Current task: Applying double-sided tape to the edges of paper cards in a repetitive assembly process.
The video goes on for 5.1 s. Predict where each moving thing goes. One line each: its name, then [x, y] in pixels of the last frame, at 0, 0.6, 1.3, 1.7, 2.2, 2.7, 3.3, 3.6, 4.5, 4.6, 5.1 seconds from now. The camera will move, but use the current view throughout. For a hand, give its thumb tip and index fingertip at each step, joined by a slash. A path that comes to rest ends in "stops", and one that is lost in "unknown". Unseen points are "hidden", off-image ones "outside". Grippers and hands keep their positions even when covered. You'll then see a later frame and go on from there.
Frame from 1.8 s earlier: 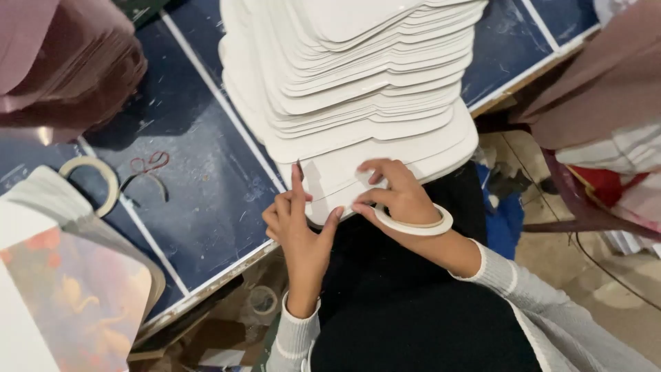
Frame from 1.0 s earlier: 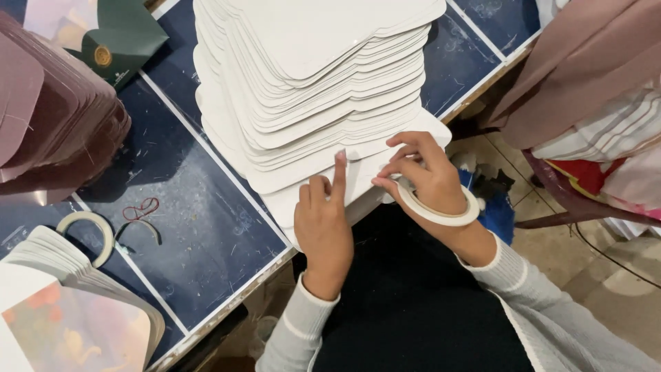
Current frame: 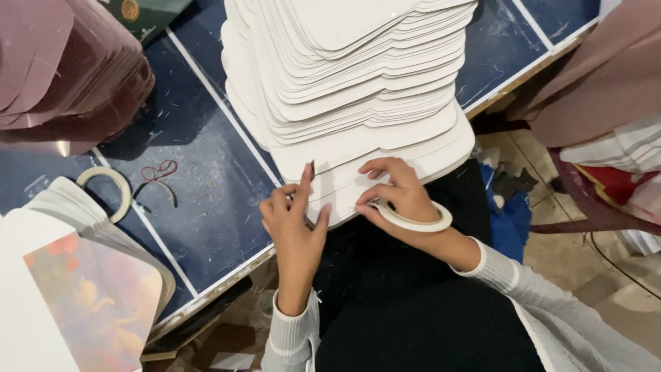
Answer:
white double-sided tape roll: [414, 216] [463, 186] [447, 180] [447, 189] [404, 217] [446, 194] [455, 186] [446, 179] [445, 188] [441, 197] [400, 217]
left hand: [325, 209]/[310, 168] [344, 213]/[320, 175] [330, 151]/[344, 119] [366, 194]/[382, 169] [328, 210]/[307, 166] [338, 209]/[313, 170] [346, 163]/[360, 131] [356, 179]/[358, 146] [355, 192]/[375, 166] [361, 188]/[377, 161] [334, 218]/[308, 177]
right hand: [358, 206]/[363, 202] [408, 170]/[416, 171] [388, 150]/[402, 150] [394, 163]/[397, 160] [347, 208]/[351, 202] [389, 180]/[397, 175] [392, 154]/[403, 154] [394, 151]/[396, 148] [391, 163]/[393, 162] [393, 169]/[394, 169] [347, 217]/[354, 212]

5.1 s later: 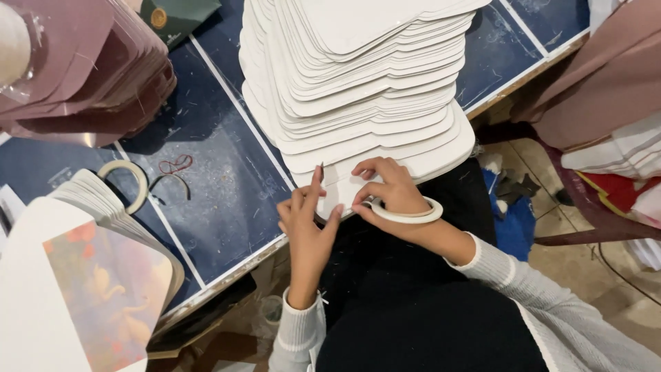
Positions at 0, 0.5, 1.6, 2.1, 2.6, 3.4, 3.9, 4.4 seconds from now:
white double-sided tape roll: [406, 209] [461, 181] [451, 202] [406, 214] [424, 205] [458, 182] [450, 173] [452, 195]
left hand: [343, 208]/[318, 168] [365, 199]/[347, 161] [370, 188]/[384, 160] [347, 204]/[322, 166] [344, 205]/[328, 167] [370, 193]/[354, 151] [338, 147]/[355, 111] [379, 182]/[395, 157]
right hand: [354, 208]/[361, 203] [410, 171]/[418, 168] [400, 176]/[401, 173] [354, 202]/[358, 201] [367, 201]/[371, 196] [410, 168]/[417, 167] [401, 144]/[407, 143] [404, 166]/[406, 163]

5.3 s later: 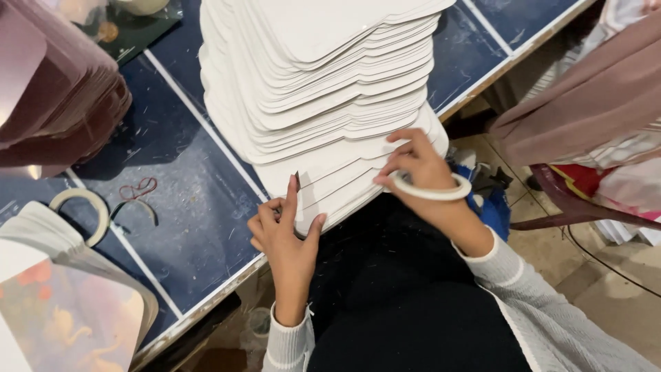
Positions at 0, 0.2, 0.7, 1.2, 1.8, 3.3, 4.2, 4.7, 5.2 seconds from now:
white double-sided tape roll: [432, 185] [434, 181] [429, 176] [424, 176] [380, 217] [412, 196] [441, 162] [424, 174] [400, 211]
left hand: [325, 217]/[294, 180] [346, 203]/[322, 163] [321, 153]/[331, 125] [345, 189]/[358, 165] [308, 215]/[287, 177] [322, 211]/[290, 174] [329, 140]/[346, 103] [340, 188]/[353, 161] [310, 204]/[296, 164]
right hand: [376, 178]/[385, 173] [382, 174]/[390, 170] [372, 148]/[382, 148] [376, 153]/[375, 150] [326, 210]/[331, 206] [357, 188]/[360, 184] [374, 128]/[383, 131] [377, 150]/[376, 146] [348, 204]/[350, 198]

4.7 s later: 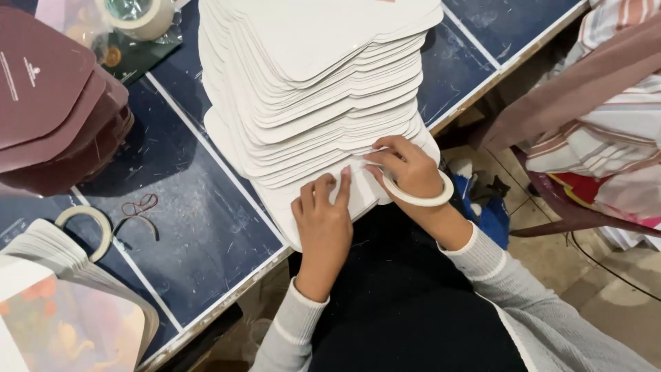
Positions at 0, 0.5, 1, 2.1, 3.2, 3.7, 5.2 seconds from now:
white double-sided tape roll: [417, 186] [393, 223] [415, 213] [427, 199] [374, 233] [425, 196] [373, 234]
left hand: [336, 201]/[347, 174] [307, 217]/[291, 178] [324, 235]/[292, 196] [319, 186]/[334, 153] [309, 231]/[286, 193] [336, 217]/[315, 178] [308, 231]/[285, 195]
right hand: [370, 163]/[370, 159] [342, 217]/[344, 211] [362, 201]/[366, 197] [370, 177]/[377, 175] [323, 228]/[329, 225] [373, 188]/[383, 185] [320, 228]/[327, 226]

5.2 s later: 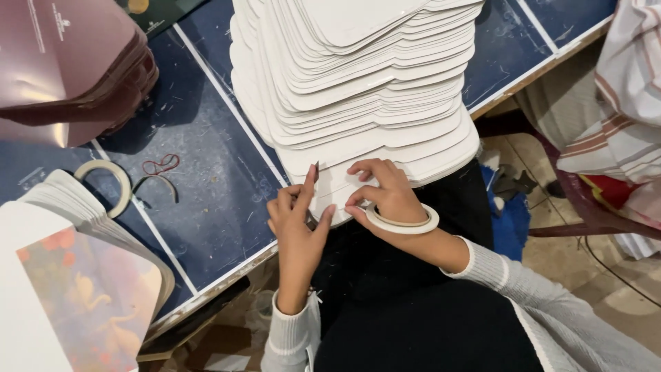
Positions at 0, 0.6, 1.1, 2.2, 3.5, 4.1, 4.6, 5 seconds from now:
white double-sided tape roll: [402, 218] [461, 185] [492, 178] [402, 219] [449, 184] [405, 221] [479, 194] [407, 221]
left hand: [334, 209]/[313, 169] [372, 194]/[356, 154] [352, 96]/[409, 84] [344, 208]/[317, 164] [367, 193]/[382, 168] [334, 215]/[320, 177] [341, 212]/[327, 170] [340, 213]/[320, 172]
right hand: [346, 207]/[354, 205] [406, 170]/[418, 169] [422, 123]/[437, 124] [351, 202]/[355, 201] [399, 157]/[402, 156] [349, 210]/[355, 209] [418, 168]/[419, 167] [352, 211]/[355, 209]

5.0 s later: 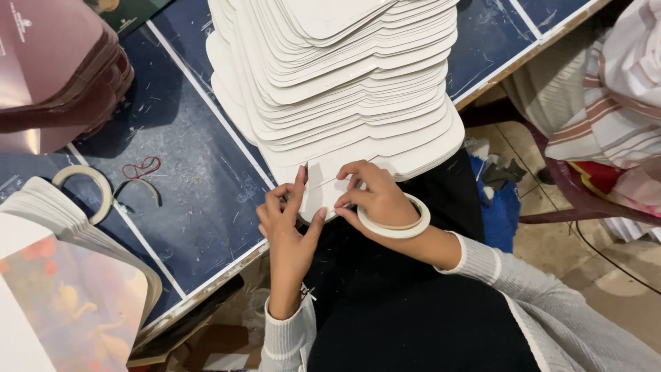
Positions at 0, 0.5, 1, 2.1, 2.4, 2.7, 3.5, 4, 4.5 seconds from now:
white double-sided tape roll: [393, 216] [456, 180] [457, 184] [392, 218] [417, 207] [446, 182] [441, 179] [407, 206] [435, 194]
left hand: [326, 211]/[304, 170] [334, 212]/[310, 170] [333, 170]/[346, 137] [321, 212]/[300, 172] [332, 209]/[301, 168] [352, 193]/[332, 149] [353, 196]/[367, 166] [316, 201]/[308, 158] [334, 212]/[305, 169]
right hand: [338, 208]/[341, 206] [400, 164]/[409, 165] [394, 150]/[407, 150] [336, 209]/[340, 206] [360, 192]/[362, 185] [393, 168]/[402, 165] [387, 154]/[389, 152] [351, 200]/[357, 193] [378, 184]/[385, 178]

